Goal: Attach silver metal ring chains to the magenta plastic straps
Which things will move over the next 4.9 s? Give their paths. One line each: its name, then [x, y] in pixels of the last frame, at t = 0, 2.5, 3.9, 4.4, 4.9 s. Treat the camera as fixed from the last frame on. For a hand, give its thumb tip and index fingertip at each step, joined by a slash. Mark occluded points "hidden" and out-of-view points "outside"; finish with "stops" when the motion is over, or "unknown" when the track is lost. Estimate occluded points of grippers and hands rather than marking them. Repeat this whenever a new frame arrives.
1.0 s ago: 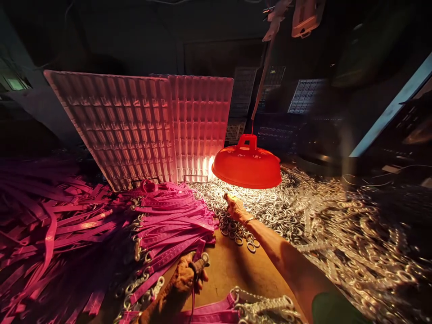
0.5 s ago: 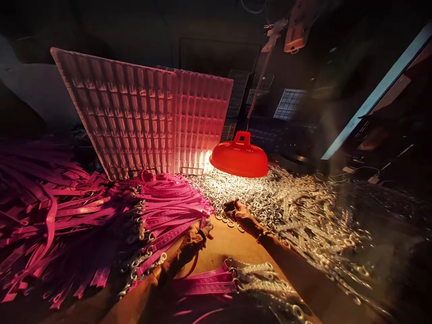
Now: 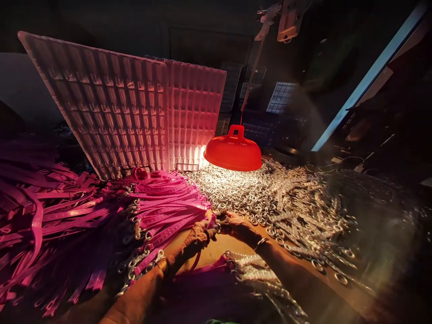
magenta plastic strap: [197, 257] [197, 259] [205, 255] [200, 249] [229, 253]
silver ring chain: [218, 226] [216, 231] [217, 224] [229, 229] [238, 263]
left hand: [221, 226]/[220, 232] [211, 235]/[207, 235] unknown
right hand: [215, 220]/[217, 216] [215, 232]/[217, 233] [222, 220]/[217, 220] unknown

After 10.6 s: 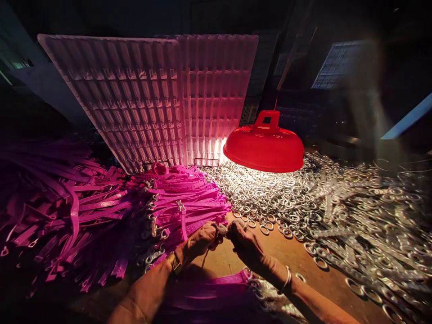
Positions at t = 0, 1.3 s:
magenta plastic strap: [205, 257] [222, 241]
left hand: [225, 233]/[221, 241] [236, 233]/[233, 238]
right hand: [234, 241]/[231, 238] [233, 224]/[234, 227]

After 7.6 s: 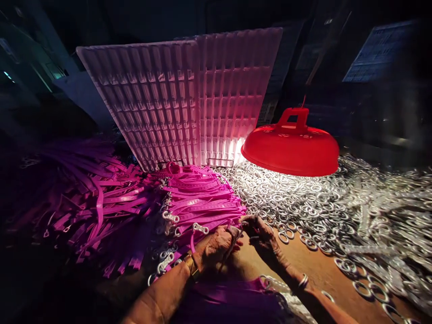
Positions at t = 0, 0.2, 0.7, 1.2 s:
magenta plastic strap: [226, 255] [230, 242] [229, 243] [235, 247]
silver ring chain: hidden [261, 222] [243, 226] [247, 233]
left hand: [239, 235]/[240, 238] [234, 221]/[239, 229] [235, 229]/[235, 234] [248, 235]/[239, 244]
right hand: [246, 226]/[246, 225] [263, 199]/[263, 204] [248, 229]/[243, 224] unknown

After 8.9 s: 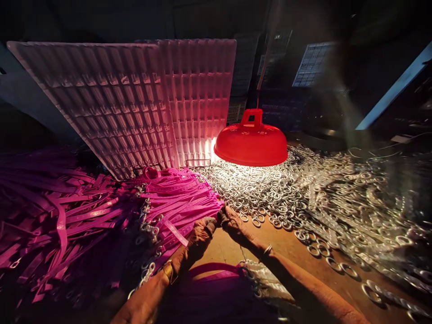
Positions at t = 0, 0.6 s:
magenta plastic strap: [211, 229] [214, 268]
silver ring chain: [220, 221] [226, 262]
right hand: [218, 217]/[216, 215] [224, 276]/[223, 263]

